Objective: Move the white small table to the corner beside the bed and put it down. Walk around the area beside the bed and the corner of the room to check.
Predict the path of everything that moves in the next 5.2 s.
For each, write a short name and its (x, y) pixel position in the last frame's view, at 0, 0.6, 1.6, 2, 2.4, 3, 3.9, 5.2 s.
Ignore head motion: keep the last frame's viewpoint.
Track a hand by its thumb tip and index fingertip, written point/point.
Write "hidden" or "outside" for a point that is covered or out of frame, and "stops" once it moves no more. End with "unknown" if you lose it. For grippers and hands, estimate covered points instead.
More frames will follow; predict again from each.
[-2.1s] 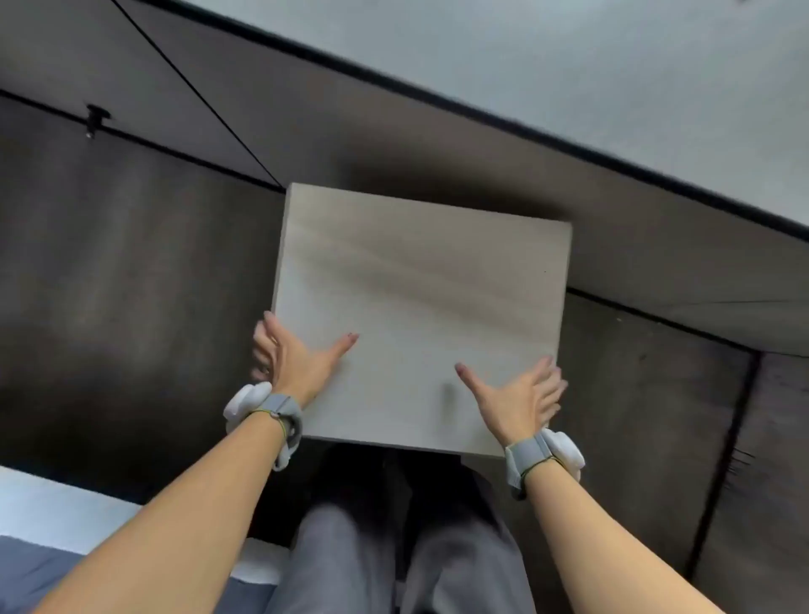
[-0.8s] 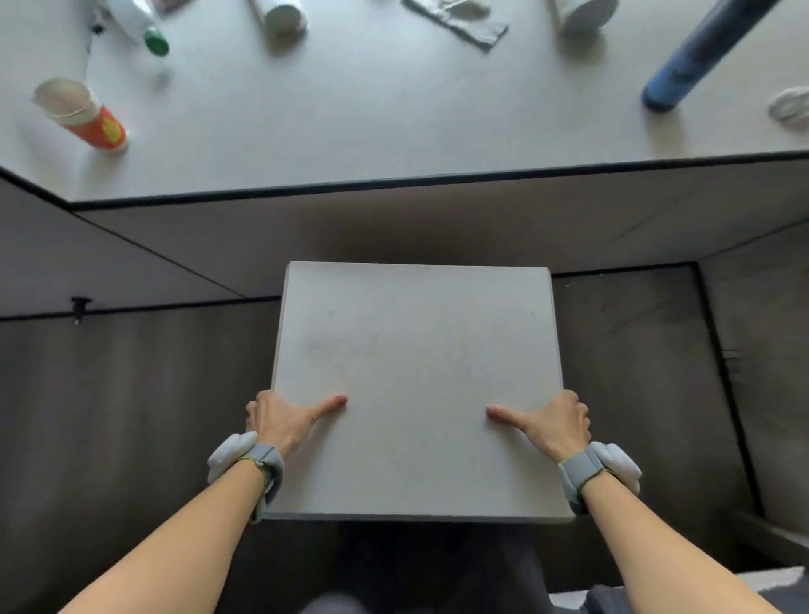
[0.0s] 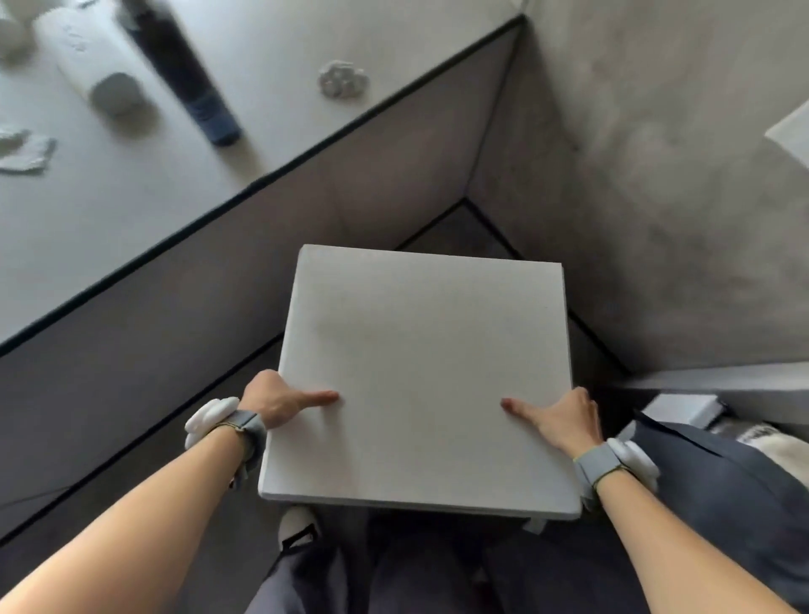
small white table: (427, 377) (546, 292) (556, 259) (540, 262) (540, 262) (540, 262) hidden hidden
left hand: (342, 399)/(306, 407) (474, 254)/(443, 252) (500, 223)/(482, 186) (622, 201)/(603, 198) outside unknown
right hand: (497, 399)/(565, 401) (595, 345)/(630, 381) (587, 322)/(626, 348) (693, 278)/(692, 284) outside unknown

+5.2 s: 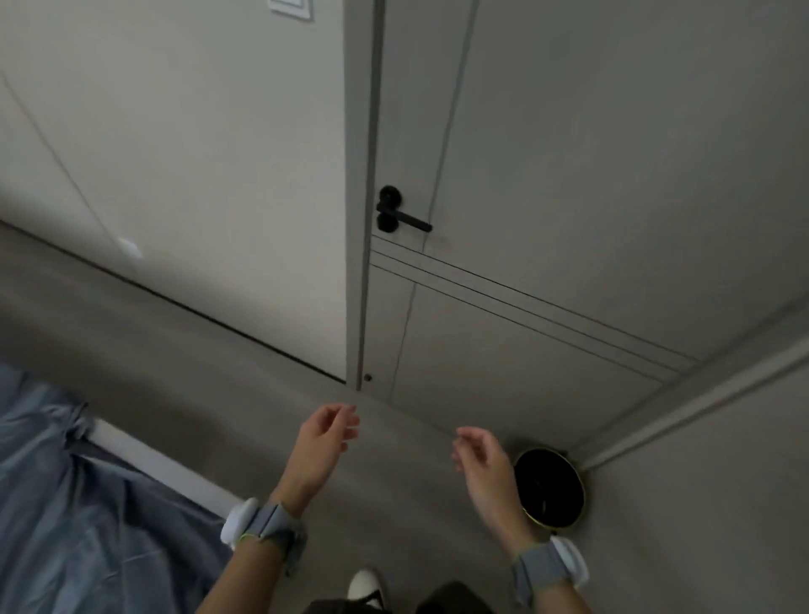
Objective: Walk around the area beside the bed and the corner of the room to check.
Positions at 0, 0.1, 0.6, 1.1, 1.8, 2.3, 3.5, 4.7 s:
left hand: (351, 412)/(357, 417) (337, 385)/(344, 390) (229, 282)/(232, 283) (43, 232)/(51, 233) outside outside outside outside
right hand: (458, 448)/(454, 441) (437, 410)/(433, 405) (293, 267)/(289, 264) (126, 207)/(119, 206) outside outside outside outside

